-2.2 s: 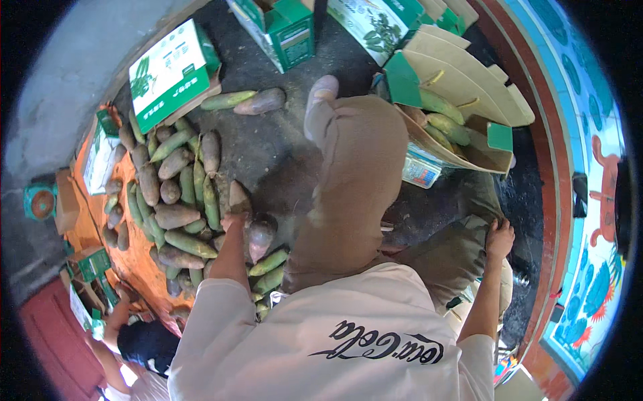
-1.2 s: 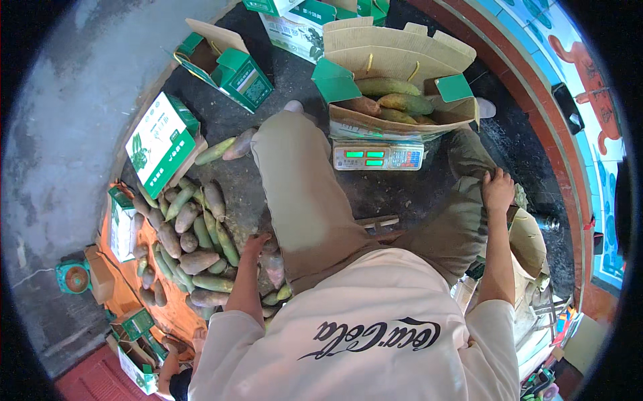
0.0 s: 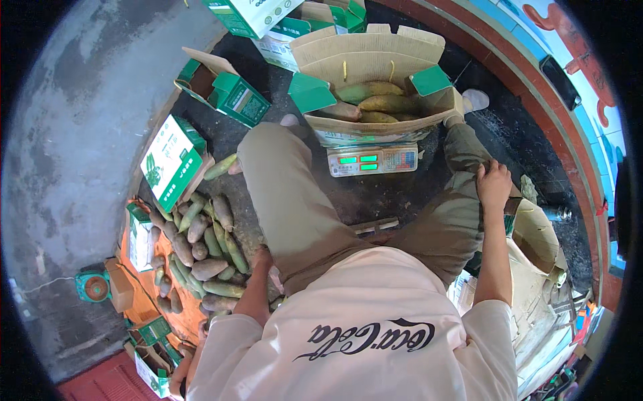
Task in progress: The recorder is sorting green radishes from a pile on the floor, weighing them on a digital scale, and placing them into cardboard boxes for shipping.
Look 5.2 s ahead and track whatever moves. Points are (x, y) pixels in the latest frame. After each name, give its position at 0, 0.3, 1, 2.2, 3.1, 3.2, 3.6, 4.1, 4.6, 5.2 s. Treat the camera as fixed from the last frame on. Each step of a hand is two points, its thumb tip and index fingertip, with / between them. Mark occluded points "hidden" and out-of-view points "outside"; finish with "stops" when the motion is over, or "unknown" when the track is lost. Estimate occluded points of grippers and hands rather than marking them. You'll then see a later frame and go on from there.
brown tapered radish: hidden hidden hidden (252, 255) (244, 236) (236, 224) (195, 166) (354, 85) (364, 101) (364, 101)
open green carton with yellow handles: (532, 237) (532, 237) (532, 237) (532, 237) (532, 237) (532, 237) (532, 237) (532, 237) (534, 239) (537, 216)
left hand: (272, 250)/(266, 245) (267, 253)/(263, 243) (272, 239)/(266, 239) (268, 247)/(258, 243) (246, 231)/(240, 231) (235, 224)/(232, 225) (188, 181)/(184, 175) (345, 95)/(327, 75) (351, 137)/(346, 117) (237, 123)/(234, 113)
right hand: (488, 170)/(498, 166) (486, 169)/(496, 164) (490, 173)/(501, 169) (487, 171)/(498, 167) (486, 170)/(497, 168) (486, 170)/(497, 167) (485, 170)/(495, 167) (486, 175)/(496, 167) (513, 220)/(520, 222) (513, 187)/(515, 191)

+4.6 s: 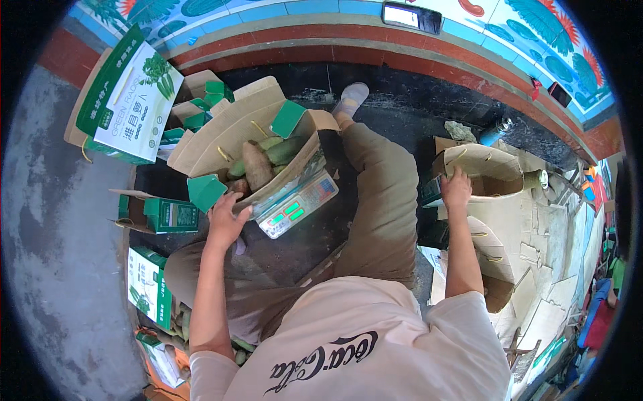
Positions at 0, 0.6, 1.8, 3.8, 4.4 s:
open green carton with yellow handles: (478, 174) (469, 152) (432, 118) stops
open carton with several radishes: (474, 266) (474, 266) (464, 263) (474, 298) hidden
left hand: (251, 211)/(240, 196) (163, 250)/(157, 244) (170, 243)/(166, 238) (174, 226)/(170, 221) (186, 228)/(179, 225)
right hand: (447, 174)/(456, 170) (431, 144)/(436, 146) (492, 244)/(494, 238) (431, 289)/(433, 281) (443, 244)/(442, 239)

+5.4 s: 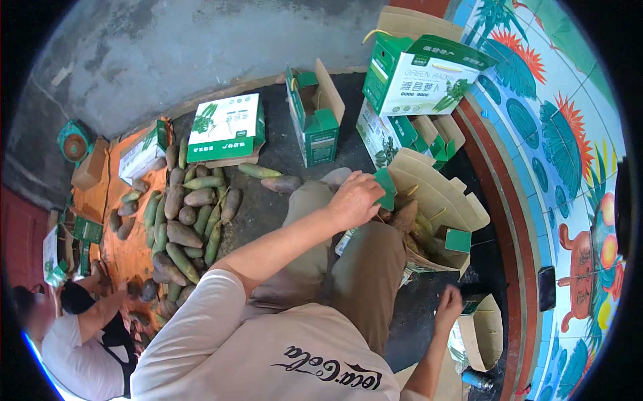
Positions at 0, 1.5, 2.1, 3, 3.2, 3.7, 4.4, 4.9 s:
brown tapered radish: (404, 218) (409, 223) (429, 355) hidden hidden hidden hidden hidden
open green carton full of radishes: (424, 219) (409, 237) (416, 360) (415, 379) (415, 379) (415, 379) hidden hidden
open green carton with yellow handles: (477, 333) (477, 333) (477, 333) (474, 327) (470, 334) (478, 272) (415, 226) (417, 229)
plump purple-brown radish: hidden hidden hidden hidden (257, 293) hidden hidden (240, 279)
left hand: (378, 206)/(381, 197) (385, 255)/(386, 255) (394, 369)/(394, 367) (333, 201)/(333, 196) (286, 205)/(283, 203) (270, 236)/(269, 238) (252, 278)/(249, 275) (249, 284)/(246, 281)
right hand: (449, 292)/(449, 290) (448, 232)/(454, 233) (459, 382)/(462, 384) (462, 332)/(472, 327) (456, 334)/(461, 332) (480, 294)/(486, 294) (406, 246)/(410, 239) (423, 258)/(428, 253)

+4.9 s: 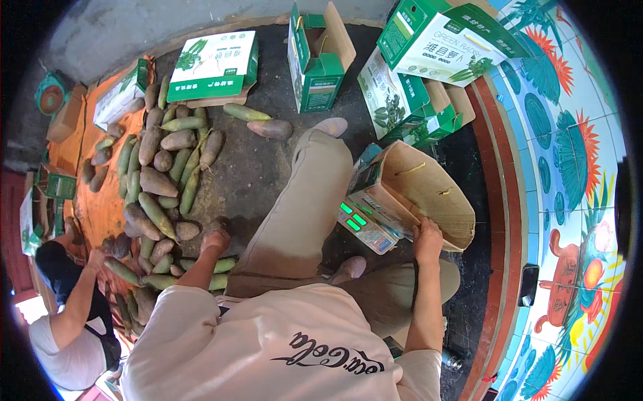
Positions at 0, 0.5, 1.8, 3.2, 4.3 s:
short green radish: (219, 266) (219, 266) (219, 268) (220, 271) (219, 236)
left hand: (227, 237)/(224, 233) (229, 257)/(223, 246) (224, 273)/(212, 264) (214, 270)/(210, 262) (216, 243)/(206, 238)
right hand: (417, 229)/(424, 225) (418, 227)/(423, 223) (449, 241)/(454, 235) (472, 262)/(472, 262) (409, 224)/(415, 222)

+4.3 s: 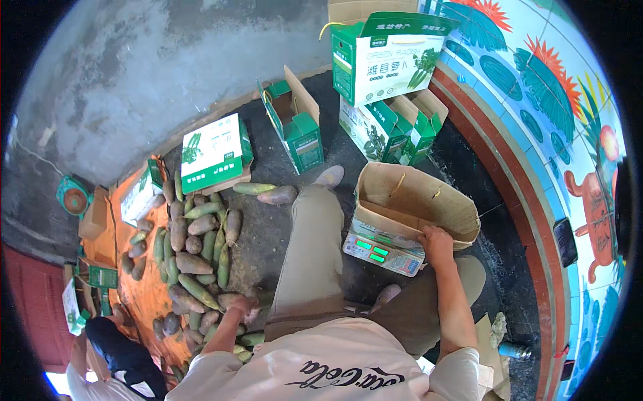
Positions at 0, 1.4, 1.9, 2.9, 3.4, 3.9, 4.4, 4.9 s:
open green carton with yellow handles: (414, 209) (419, 206) (416, 203) (417, 204) (420, 207) (425, 206) stops
short green radish: (258, 300) hidden hidden hidden (406, 214) stops
long green radish: (257, 336) (257, 336) (257, 336) (257, 336) (257, 336) (257, 336) (264, 341) (274, 341)
left hand: (258, 307)/(248, 305) (382, 201)/(385, 187) (254, 245)/(227, 223) (259, 282)/(238, 265) (266, 316)/(255, 310) (281, 329)/(273, 314) (295, 344)/(293, 336) (275, 349)/(272, 337)
right hand: (422, 239)/(427, 235) (419, 233)/(423, 230) (422, 234)/(426, 225) (424, 238)/(427, 221) (427, 241)/(430, 228) (431, 241)/(434, 228) stops

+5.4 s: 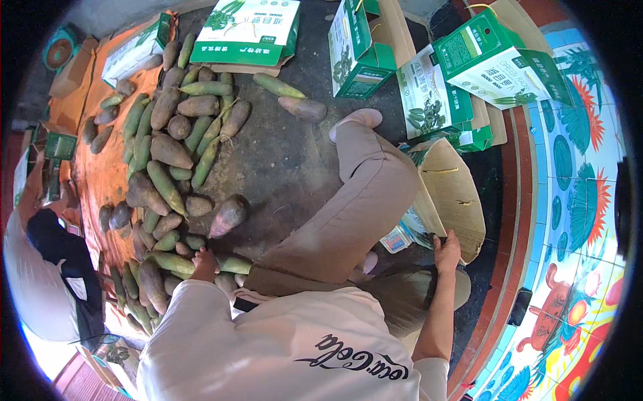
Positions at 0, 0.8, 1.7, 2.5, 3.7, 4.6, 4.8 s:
long green radish: (231, 265) (223, 264) (343, 102) hidden hidden hidden hidden
long green radish: (174, 263) (174, 263) hidden hidden (170, 258) (207, 217) (225, 195)
left hand: (214, 266)/(211, 254) (219, 275)/(216, 255) (313, 128)/(294, 107) (402, 158)/(410, 136) (194, 255)/(193, 250) (189, 195)/(183, 185) (195, 170)/(186, 164)
right hand: (438, 238)/(446, 230) (433, 236)/(443, 228) (427, 229)/(433, 228) stops

